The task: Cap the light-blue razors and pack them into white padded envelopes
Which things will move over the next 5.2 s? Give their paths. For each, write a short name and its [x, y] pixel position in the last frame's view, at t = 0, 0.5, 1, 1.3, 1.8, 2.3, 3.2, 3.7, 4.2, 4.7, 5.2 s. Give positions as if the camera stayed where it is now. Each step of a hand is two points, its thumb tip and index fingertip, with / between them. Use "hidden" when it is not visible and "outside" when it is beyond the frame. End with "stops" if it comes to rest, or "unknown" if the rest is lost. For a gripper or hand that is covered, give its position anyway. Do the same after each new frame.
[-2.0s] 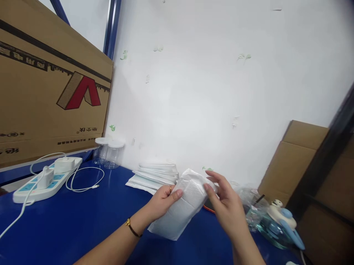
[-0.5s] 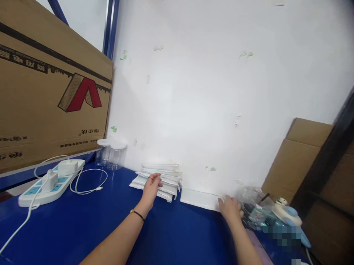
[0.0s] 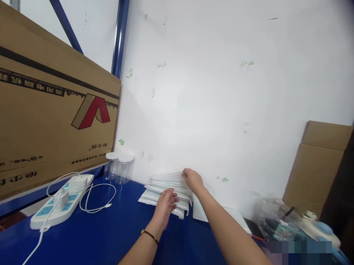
white padded envelope: [168, 177] [179, 205] [193, 233] [206, 235] [196, 222] [191, 202] [128, 225] stops
light-blue razor: hidden hidden hidden hidden hidden hidden [201, 248] [212, 246] [198, 229] [205, 230] [205, 230]
light-blue razor: hidden hidden hidden hidden hidden hidden hidden hidden hidden [214, 251] [204, 233]
left hand: [173, 188]/[173, 190] [177, 191]/[176, 193] [187, 209]/[178, 200] [204, 215]/[190, 194] [201, 208]/[186, 181] [200, 192]/[189, 164] [187, 243]/[192, 234] [199, 242]/[199, 241] [195, 231]/[195, 225] [201, 247]/[198, 244] [186, 253]/[187, 244]
right hand: [184, 173]/[183, 174] [206, 226]/[207, 219] outside/[219, 240] outside/[217, 237] outside/[212, 253] outside/[212, 254] outside/[209, 259] [220, 251]/[219, 246] [234, 244]/[236, 248] [231, 263]/[235, 264] [231, 256]/[227, 254]

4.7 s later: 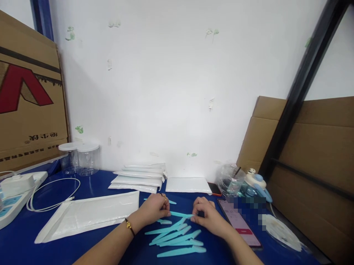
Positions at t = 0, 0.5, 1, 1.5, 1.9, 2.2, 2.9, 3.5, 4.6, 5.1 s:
light-blue razor: [177, 214] [169, 203] [169, 203] hidden hidden hidden hidden hidden hidden hidden
light-blue razor: [163, 222] [161, 219] [171, 208] hidden hidden hidden hidden hidden hidden hidden
light-blue razor: hidden [169, 230] [169, 230] [169, 230] [173, 215] [178, 202] [167, 199] [169, 197] hidden hidden
light-blue razor: hidden hidden hidden hidden [169, 227] [169, 227] [169, 227] [169, 206] hidden hidden
light-blue razor: hidden hidden hidden hidden hidden hidden hidden hidden [170, 236] [168, 202]
left hand: [169, 214]/[167, 213] [154, 222]/[156, 215] [166, 208]/[165, 209] [170, 226]/[168, 220] [170, 217]/[168, 216] [170, 209]/[168, 202] [157, 200]/[158, 193] [163, 206]/[162, 207] [170, 223]/[166, 217] [162, 202]/[157, 208]
right hand: [192, 219]/[195, 219] [192, 214]/[190, 213] [189, 206]/[192, 214] [193, 212]/[189, 211] [190, 218]/[190, 218] [197, 211]/[198, 211] [198, 210]/[197, 210] [193, 209]/[197, 215] [188, 232]/[190, 226] [199, 210]/[201, 213]

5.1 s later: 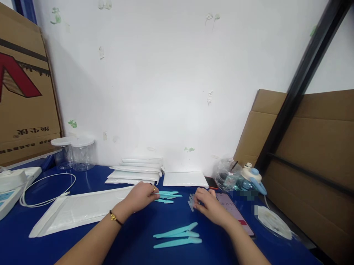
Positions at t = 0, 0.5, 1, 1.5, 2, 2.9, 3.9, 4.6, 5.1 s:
light-blue razor: [178, 242] [178, 242] [178, 242] [178, 242] [178, 242] [174, 214] [176, 204] [175, 203] [179, 215]
light-blue razor: [178, 235] [178, 235] [178, 235] [175, 230] [160, 195] hidden hidden hidden hidden
light-blue razor: [176, 231] [174, 225] [161, 197] hidden hidden hidden hidden hidden hidden
clear plastic razor cap: hidden hidden hidden hidden hidden hidden [193, 200] [193, 197] [189, 210]
clear plastic razor cap: [195, 240] [195, 240] [195, 240] [195, 240] [195, 240] [199, 220] stops
left hand: [159, 196]/[154, 202] [166, 208]/[165, 206] [158, 191]/[154, 196] [169, 236]/[166, 228] [155, 198]/[153, 199] [170, 218]/[166, 218] [175, 206]/[170, 207] [174, 205]/[170, 207] [177, 220]/[173, 222]
right hand: [195, 203]/[197, 207] [193, 230]/[194, 224] [197, 204]/[198, 205] [191, 236]/[191, 228] [199, 203]/[199, 203] [203, 220]/[204, 218] [197, 199]/[195, 198] [197, 200]/[196, 197] [191, 214]/[189, 209]

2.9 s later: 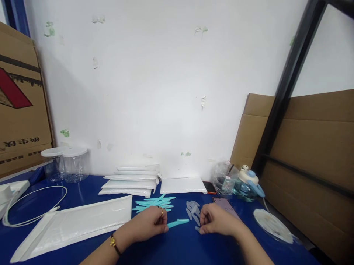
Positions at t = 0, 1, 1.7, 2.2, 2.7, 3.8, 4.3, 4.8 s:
light-blue razor: [171, 225] [173, 213] [172, 212] [177, 225] [177, 254] stops
light-blue razor: hidden hidden hidden hidden [159, 211] [169, 214] [168, 230] [167, 240]
clear plastic razor cap: hidden [191, 208] [191, 205] [187, 219] outside stops
clear plastic razor cap: [198, 229] [200, 228] [200, 228] [200, 228] [197, 230] [183, 215] [181, 231] [181, 249]
left hand: [168, 229]/[164, 229] [173, 215]/[168, 217] [171, 214]/[168, 216] [175, 231]/[171, 233] [155, 211]/[156, 210] [166, 209]/[166, 214] [165, 215]/[165, 212] [152, 207]/[153, 204]
right hand: [202, 229]/[204, 226] [194, 206]/[193, 206] [195, 207]/[194, 204] [189, 223]/[187, 217] [205, 235]/[201, 231] [185, 215]/[185, 218] [184, 228]/[185, 227] [199, 222]/[194, 222]

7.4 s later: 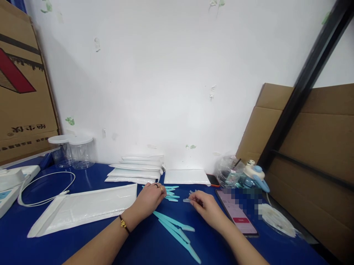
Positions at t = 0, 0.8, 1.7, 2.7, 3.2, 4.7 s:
light-blue razor: hidden hidden hidden [171, 203] [172, 204] [173, 212]
light-blue razor: [169, 197] [172, 199] [172, 215] [172, 215] [172, 215] hidden
clear plastic razor cap: [188, 200] [185, 199] [184, 215] [184, 215] [184, 215] hidden
clear plastic razor cap: hidden hidden hidden [185, 205] [183, 206] [186, 215]
left hand: [164, 193]/[164, 197] [168, 196]/[167, 201] [173, 209]/[173, 215] [168, 200]/[165, 204] [168, 201]/[166, 205] [167, 198]/[164, 201]
right hand: [193, 201]/[190, 203] [190, 200]/[188, 201] [191, 202]/[190, 200] [190, 205]/[187, 209] [187, 206]/[184, 209] [192, 206]/[190, 206]

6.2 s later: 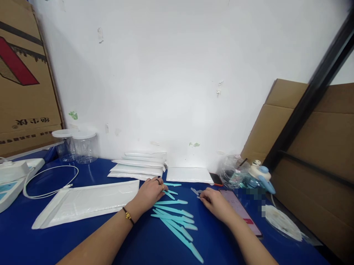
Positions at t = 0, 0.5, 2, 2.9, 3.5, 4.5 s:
clear plastic razor cap: [200, 197] [197, 198] [184, 204] [184, 204] [184, 204] hidden
clear plastic razor cap: hidden hidden [193, 193] [186, 198] [184, 199] hidden
left hand: [164, 192]/[167, 192] [164, 192]/[164, 192] [171, 198]/[174, 192] [169, 194]/[168, 199] [170, 194]/[168, 199] [165, 193]/[168, 198]
right hand: [203, 198]/[201, 201] [203, 201]/[199, 202] [193, 196]/[189, 196] [188, 197]/[185, 200] [189, 198]/[186, 201] [195, 195]/[192, 198]

